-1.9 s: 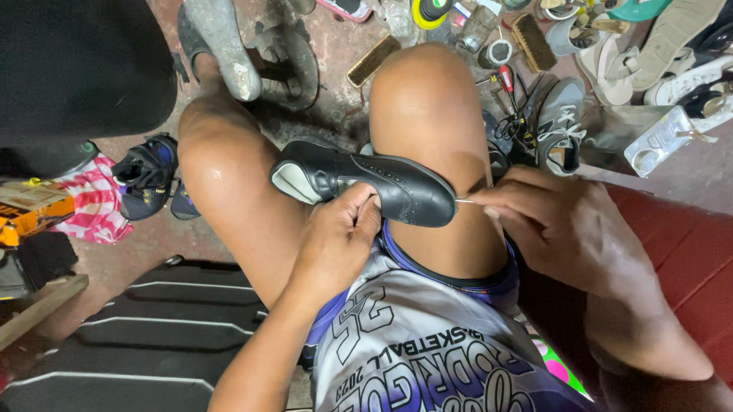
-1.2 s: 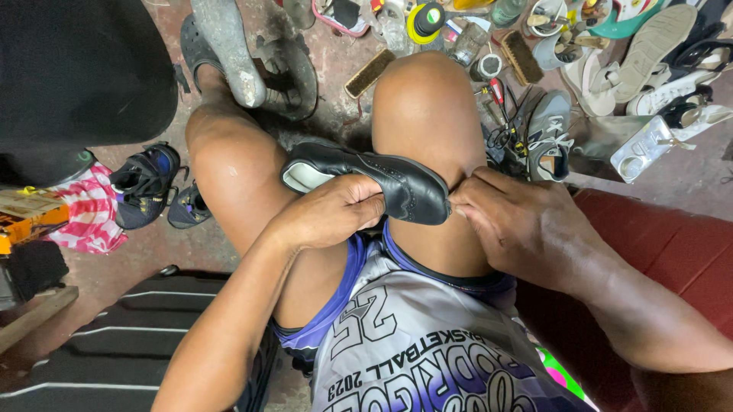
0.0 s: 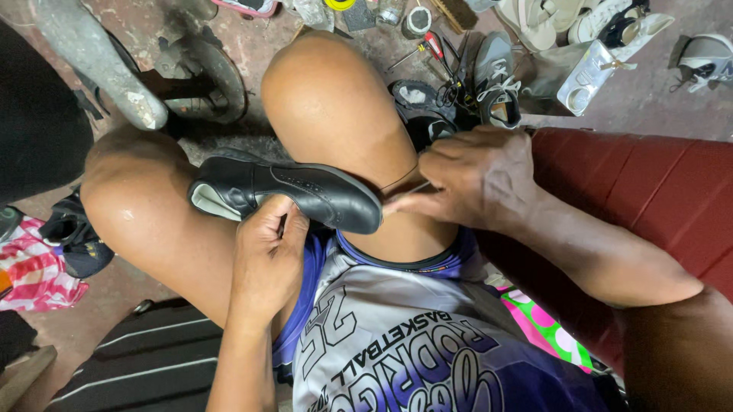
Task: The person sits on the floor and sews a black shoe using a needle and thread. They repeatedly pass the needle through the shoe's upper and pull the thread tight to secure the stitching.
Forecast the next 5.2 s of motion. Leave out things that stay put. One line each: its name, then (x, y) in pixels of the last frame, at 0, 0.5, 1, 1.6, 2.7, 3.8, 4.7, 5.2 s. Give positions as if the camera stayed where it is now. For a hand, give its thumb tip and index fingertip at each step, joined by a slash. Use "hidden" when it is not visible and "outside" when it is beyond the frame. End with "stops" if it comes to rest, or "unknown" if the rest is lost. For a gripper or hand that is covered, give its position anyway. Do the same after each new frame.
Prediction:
black leather strap shoe: (286, 192) (294, 192) (305, 187) (313, 182) (313, 182) (296, 204) (298, 210) (291, 191)
wooden-handled sewing awl: (417, 188) (437, 190) (456, 192) (418, 215) (498, 174) hidden (427, 228) (428, 192)
black thread: (399, 180) (404, 190) (417, 188) (385, 207) (435, 196) (410, 224) (429, 179) (375, 208)
left hand: (305, 209)/(308, 216) (313, 239)/(299, 214) (409, 205)/(402, 199) (332, 186)/(320, 159) (369, 203)/(362, 139) (423, 232)/(384, 132) (289, 274)/(272, 255) (313, 236)/(307, 231)
right hand: (392, 205)/(444, 179) (435, 182)/(493, 171) (427, 215)/(467, 193) (391, 235)/(401, 226) (492, 196)/(473, 200) unknown

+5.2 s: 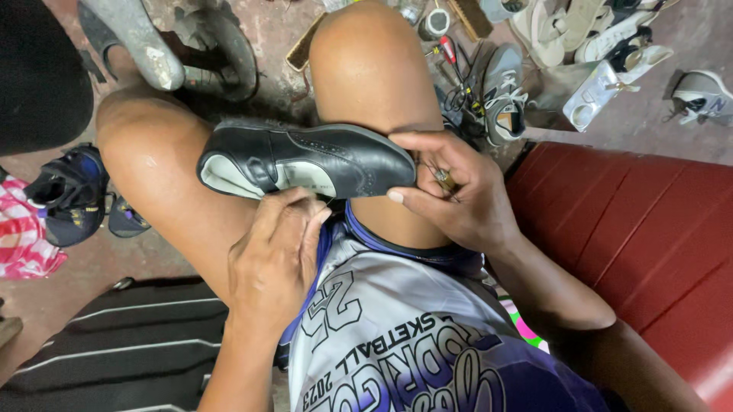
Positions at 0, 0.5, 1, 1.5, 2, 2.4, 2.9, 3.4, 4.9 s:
black leather strap shoe: (307, 160) (302, 161) (307, 164) (304, 166) (299, 168) (300, 167) (301, 157) (314, 142) (273, 179)
wooden-handled sewing awl: (441, 176) (436, 162) (445, 158) (441, 161) (427, 160) (433, 162) (447, 175) (419, 161) (440, 175)
black thread: (388, 190) (342, 209) (298, 227) (301, 212) (202, 230) (191, 234) (144, 237) (150, 235) (203, 237)
left hand: (322, 212)/(316, 207) (295, 221)/(298, 236) (338, 217)/(310, 185) (320, 226)/(289, 272) (82, 229)/(87, 256) (309, 207)/(300, 194) (308, 182)/(289, 204) (292, 200)/(284, 232) (285, 213)/(300, 151)
right hand: (396, 197)/(398, 138) (387, 191)/(388, 134) (397, 187)/(398, 132) (393, 185)/(396, 133) (385, 188)/(388, 136) (388, 190)/(391, 136) (421, 220)/(419, 104) (365, 205)/(371, 120) (445, 176)/(416, 157)

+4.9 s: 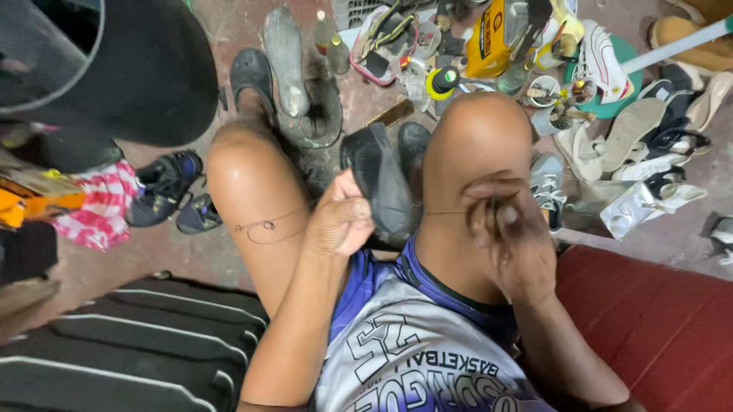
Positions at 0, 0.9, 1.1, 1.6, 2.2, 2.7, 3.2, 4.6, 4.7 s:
black leather strap shoe: (376, 177) (349, 180) (348, 177) (350, 166) (363, 164) (365, 155) (374, 161) (381, 188) (381, 190)
wooden-handled sewing awl: (495, 213) (450, 275) (450, 277) (402, 234) (449, 221) (445, 218) (464, 222) (476, 225) (477, 227)
black thread: (269, 225) (271, 216) (271, 216) (271, 216) (271, 216) (271, 216) (271, 216) (294, 251) (291, 254)
left hand: (368, 209)/(388, 171) (360, 254)/(377, 202) (358, 257)/(371, 209) (375, 249)/(379, 210) (423, 224)/(418, 210) (432, 221)/(421, 206) (433, 216)/(423, 209) (227, 269)/(233, 272) (223, 272)/(223, 274)
right hand: (499, 214)/(479, 196) (418, 260)/(397, 239) (418, 262)/(397, 238) (437, 262)/(410, 232) (476, 237)/(454, 212) (458, 230)/(450, 212) (459, 213)/(460, 199) (485, 227)/(478, 224) (485, 228)/(478, 224)

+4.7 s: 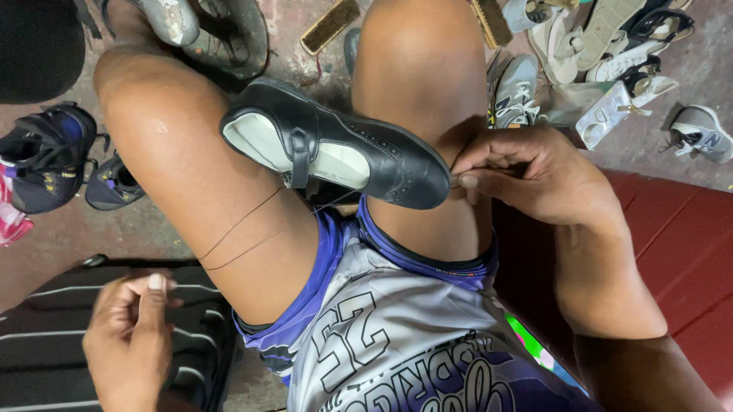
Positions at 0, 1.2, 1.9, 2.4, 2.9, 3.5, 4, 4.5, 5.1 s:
black leather strap shoe: (334, 149) (322, 149) (318, 145) (318, 146) (312, 142) (321, 146) (335, 139) (342, 148) (343, 132)
wooden-handled sewing awl: (457, 181) (438, 187) (427, 191) (426, 193) (442, 187) (461, 197) (475, 206) (442, 243) (529, 219)
black thread: (240, 235) (215, 230) hidden hidden (424, 186) (428, 188) (429, 199) (416, 189) (446, 233)
left hand: (153, 279)/(155, 279) (341, 177)/(347, 175) (344, 186)/(344, 192) (340, 189)/(345, 197) (332, 183)/(315, 187) (334, 193)/(332, 176) (433, 215)/(431, 206) (348, 191)/(342, 143) (422, 213)/(440, 155)
right hand: (468, 182)/(459, 178) (461, 190)/(444, 178) (436, 193)/(440, 192) (437, 204)/(433, 189) (425, 197)/(472, 189) (464, 181)/(516, 180) (451, 229)/(485, 210) (411, 252)/(413, 247) (532, 240)/(517, 250)

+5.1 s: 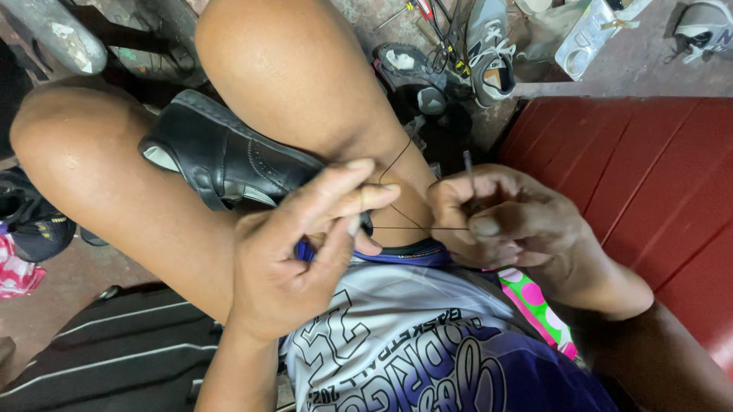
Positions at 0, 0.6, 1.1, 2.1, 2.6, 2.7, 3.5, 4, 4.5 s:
black leather strap shoe: (246, 164) (248, 184) (253, 179) (279, 192) (285, 194) (279, 188) (271, 194) (275, 196) (276, 191)
wooden-handled sewing awl: (473, 201) (476, 124) (458, 151) (422, 208) (425, 201) (424, 195) (412, 203) stops
black thread: (407, 227) (392, 194) (395, 207) (395, 197) (393, 196) (392, 189) (191, 265) (182, 270) (175, 259)
left hand: (358, 221)/(355, 161) (402, 254)/(367, 153) (401, 244)/(354, 134) (272, 276)/(269, 261) (291, 249)/(286, 243) (292, 249)/(287, 256) (136, 294)/(132, 300) (287, 229)/(282, 220) (257, 243)/(268, 211)
right hand: (477, 225)/(471, 235) (463, 118)/(461, 115) (479, 182)/(447, 172) (377, 237)/(378, 182) (383, 233)/(376, 178) (380, 233)/(374, 178) (372, 236)/(367, 183) (367, 243)/(362, 191) (374, 238)/(366, 184)

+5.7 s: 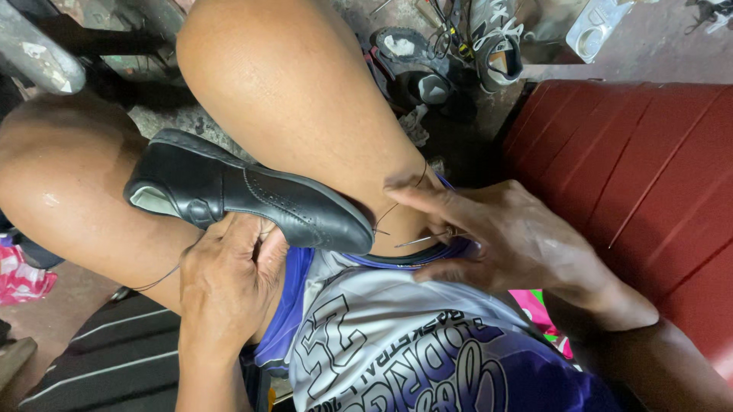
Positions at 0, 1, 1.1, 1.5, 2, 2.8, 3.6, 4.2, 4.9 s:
black leather strap shoe: (250, 197) (245, 199) (244, 199) (243, 202) (251, 199) (216, 220) (204, 206) (199, 193) (214, 171)
wooden-handled sewing awl: (444, 235) (377, 224) (379, 228) (376, 214) (393, 190) (426, 146) (322, 261) (325, 236) (340, 218)
black thread: (155, 280) (160, 273) (157, 273) (152, 269) (154, 267) (361, 245) (137, 302) stops
left hand: (286, 228)/(269, 229) (282, 243)/(262, 249) (280, 242)/(257, 255) (267, 231)/(253, 249) (264, 232)/(256, 248) (255, 288)/(251, 240) (278, 271)/(266, 235) (312, 241)/(290, 225) (331, 219)/(314, 211)
right hand: (409, 282)/(389, 179) (345, 256)/(342, 195) (345, 251)/(342, 195) (356, 268)/(361, 210) (376, 210)/(390, 231) (426, 179)/(398, 164) (355, 269)/(321, 257) (371, 245)/(335, 226) (369, 225)/(344, 206)

